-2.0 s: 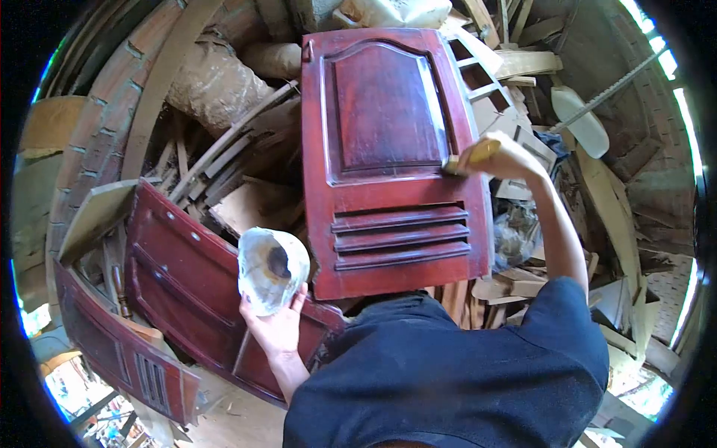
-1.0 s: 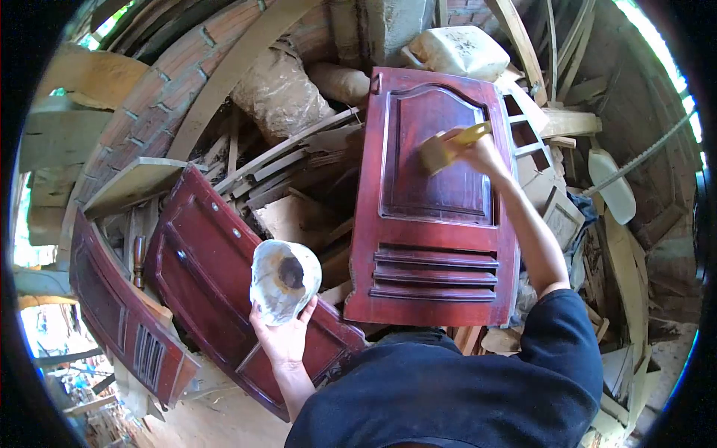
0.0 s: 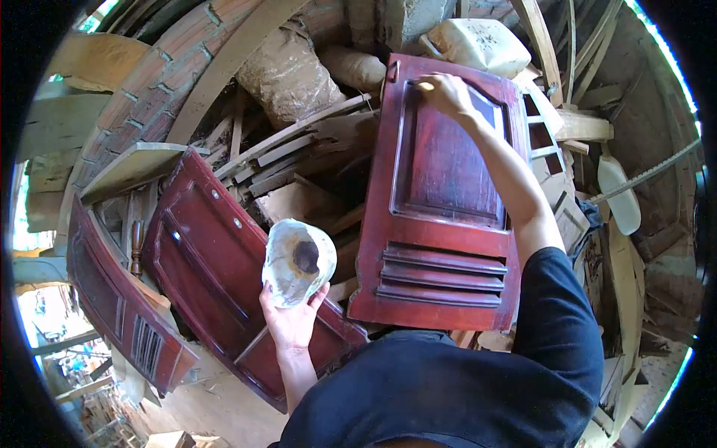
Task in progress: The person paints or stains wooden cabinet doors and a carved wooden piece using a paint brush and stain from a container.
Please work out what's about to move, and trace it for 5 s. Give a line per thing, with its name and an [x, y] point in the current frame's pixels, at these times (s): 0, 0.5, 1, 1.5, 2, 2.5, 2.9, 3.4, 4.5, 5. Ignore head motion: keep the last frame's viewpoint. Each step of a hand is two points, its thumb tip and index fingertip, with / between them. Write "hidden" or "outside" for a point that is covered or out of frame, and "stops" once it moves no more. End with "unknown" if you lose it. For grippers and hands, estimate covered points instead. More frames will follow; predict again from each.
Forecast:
yellow-handled paint brush: [426, 86] [471, 204] [418, 227] [536, 282] [502, 328] [415, 342] [500, 319] [353, 317] [272, 248] [306, 265]
white plastic stain container: [298, 262] [297, 290] [318, 323] [320, 327] [328, 331] [303, 336] [265, 360] [257, 347] [216, 314] [188, 298]
dark red three-panel cabinet door: [235, 280] [235, 280] [235, 280] [235, 280] [235, 280] [235, 280] [235, 280] [235, 280] [247, 276] [260, 269]
left hand: [263, 283]/[284, 260] [263, 315]/[281, 285] [281, 348]/[298, 312] [283, 350]/[300, 318] [288, 353]/[308, 320] [268, 360]/[288, 327] [245, 383]/[261, 356] [270, 356]/[273, 345] [211, 327]/[212, 326] [191, 308]/[194, 299]
right hand: [420, 85]/[418, 80] [464, 208]/[466, 206] [411, 240]/[412, 235] [536, 278]/[534, 271] [500, 324]/[498, 315] [407, 341]/[406, 335] [496, 316]/[498, 308] [340, 324]/[357, 318] [259, 263]/[287, 250] [292, 284]/[321, 267]

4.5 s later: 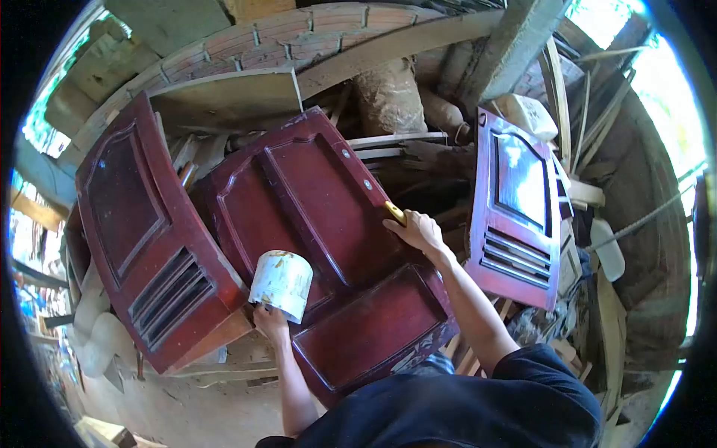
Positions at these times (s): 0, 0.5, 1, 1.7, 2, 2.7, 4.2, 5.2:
yellow-handled paint brush: [398, 215] [429, 234] [437, 235] [392, 315] [431, 359] [399, 395] [305, 391] [398, 321]
white plastic stain container: [281, 284] [264, 252] [320, 255] [359, 342] [339, 347] [293, 396] [235, 391] [272, 401]
dark red three-panel cabinet door: [327, 252] [350, 246] [354, 239] [360, 254] stops
left hand: [271, 297]/[266, 300] [268, 263]/[266, 257] [301, 264]/[290, 262] [353, 355]/[324, 309] [339, 361]/[298, 333] [288, 422]/[276, 387] [218, 407]/[229, 383] [253, 421]/[263, 393]
right hand: [385, 224]/[405, 222] [415, 248]/[437, 240] [427, 246]/[440, 226] [385, 321]/[392, 312] [440, 360]/[428, 354] [392, 399]/[390, 392] [300, 393]/[300, 383] [394, 320]/[393, 314]

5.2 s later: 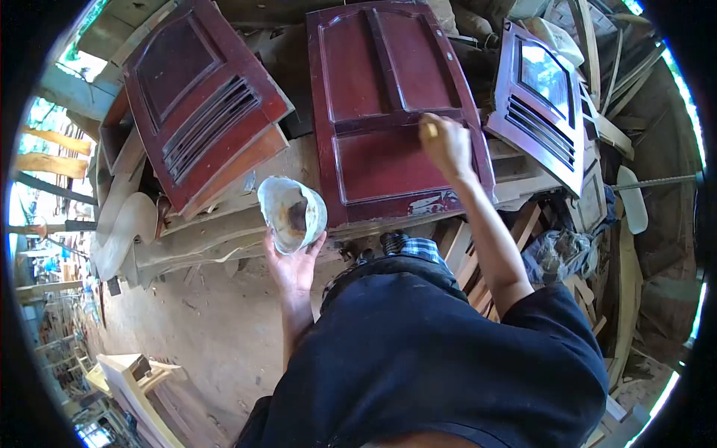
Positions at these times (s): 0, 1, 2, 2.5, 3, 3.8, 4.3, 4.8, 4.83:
yellow-handled paint brush: [429, 129] [356, 151] [327, 99] [373, 116] [495, 158] [476, 96] [422, 98] [442, 84] [430, 90]
white plastic stain container: [292, 214] [275, 214] [273, 219] [291, 201] [320, 190] [360, 182] [365, 172] [326, 170] [326, 169]
left hand: [267, 231]/[284, 210] [254, 233]/[260, 213] [251, 238]/[266, 219] [266, 218]/[278, 200] [292, 200]/[307, 185] [338, 187]/[329, 166] [353, 165]/[324, 161] [303, 177]/[310, 167] [303, 178]/[309, 168]
right hand: [426, 126]/[425, 121] [352, 150]/[352, 147] [325, 100]/[318, 97] [367, 118]/[364, 112] [493, 165]/[489, 160] [467, 92]/[468, 92] [411, 97]/[407, 91] [432, 85]/[428, 80] [422, 89]/[418, 84]

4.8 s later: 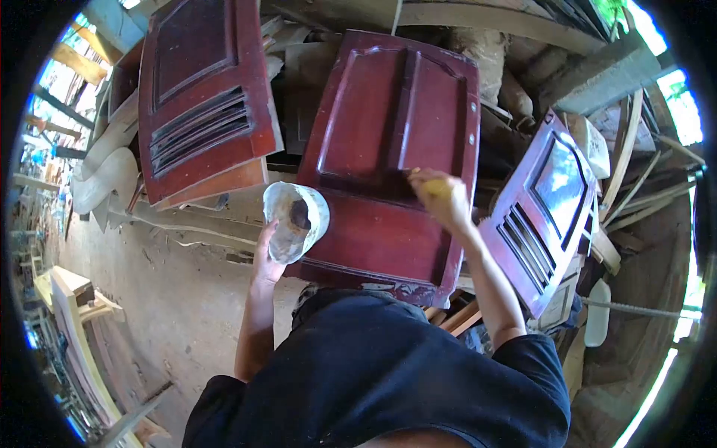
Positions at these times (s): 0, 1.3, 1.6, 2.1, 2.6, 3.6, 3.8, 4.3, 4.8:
yellow-handled paint brush: [429, 184] [365, 39] [384, 36] [430, 87] [460, 109] [466, 177] [419, 174] [417, 164] [382, 212]
white plastic stain container: [296, 221] [293, 239] [286, 236] [285, 249] [279, 251] [287, 227] [291, 222] [274, 261] [271, 242]
left hand: [269, 225]/[282, 211] [271, 238]/[289, 231] [263, 231]/[281, 228] [266, 261]/[275, 245] [259, 256]/[274, 242] [268, 239]/[278, 225] [272, 227]/[283, 217] [270, 283]/[270, 266] [266, 255]/[271, 241]
right hand: [422, 180]/[420, 172] [355, 40]/[353, 38] [373, 37]/[376, 35] [427, 91]/[422, 87] [452, 114]/[446, 108] [455, 177]/[450, 170] [400, 173]/[400, 169] [404, 167]/[405, 163] [369, 212]/[367, 206]

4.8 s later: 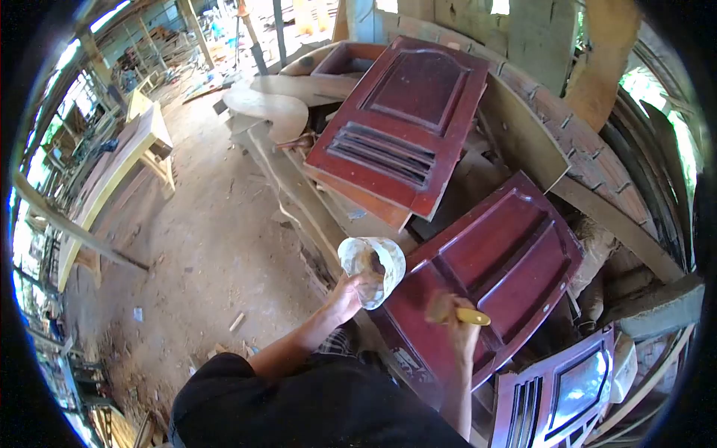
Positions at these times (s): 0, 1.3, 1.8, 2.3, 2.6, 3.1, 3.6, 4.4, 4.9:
yellow-handled paint brush: [457, 314] [421, 218] [409, 246] [419, 246] [424, 243] [420, 333] [431, 442] [463, 415] [446, 349]
white plastic stain container: [372, 270] [334, 108] [326, 124] [320, 115] [316, 118] [321, 147] [418, 243] [439, 278] [424, 310]
dark red louvered cabinet door: [401, 123] [398, 127] [386, 152] [382, 149] [387, 159] [416, 203] [463, 324] [476, 313] [470, 313]
left hand: [362, 274]/[371, 269] [328, 107]/[337, 109] [307, 134]/[313, 135] [293, 114]/[293, 113] [312, 120]/[318, 119] [312, 154]/[324, 152] [407, 245]/[421, 239] [424, 274]/[430, 271] [420, 290]/[407, 288]
right hand: [450, 307]/[451, 303] [409, 194]/[425, 209] [400, 222]/[412, 235] [413, 218]/[422, 225] [415, 218]/[423, 240] [424, 307]/[420, 322] [435, 429]/[422, 431] [465, 401]/[459, 411] [436, 335]/[472, 328]

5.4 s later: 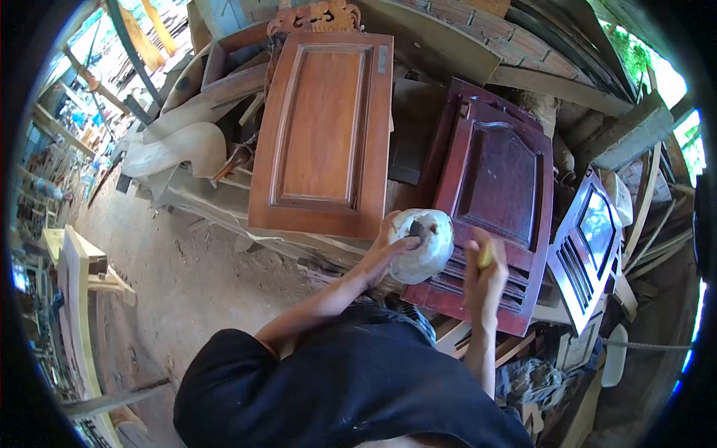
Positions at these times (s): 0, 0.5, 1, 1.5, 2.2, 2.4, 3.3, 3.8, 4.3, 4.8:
yellow-handled paint brush: [484, 253] [431, 265] [462, 301] [544, 328] [537, 302] [544, 314] [552, 304] [509, 251] [455, 246] [463, 169]
white plastic stain container: [419, 244] [403, 238] [376, 236] [377, 232] [388, 229] [393, 226] [410, 255] [358, 289] [324, 308] [420, 276]
left hand: [418, 241]/[405, 212] [404, 243]/[390, 208] [373, 236]/[363, 204] [372, 227]/[368, 203] [384, 226]/[378, 201] [389, 223]/[379, 200] [411, 256]/[399, 244] [351, 296]/[336, 274] [318, 316]/[303, 298] [410, 278]/[409, 261]
right hand: [475, 248]/[481, 231] [424, 269]/[430, 255] [456, 298]/[464, 297] [544, 319]/[546, 318] [534, 296]/[536, 293] [543, 310]/[541, 307] [548, 312]/[545, 303] [504, 245]/[505, 245] [450, 247]/[443, 242] [460, 174]/[451, 169]

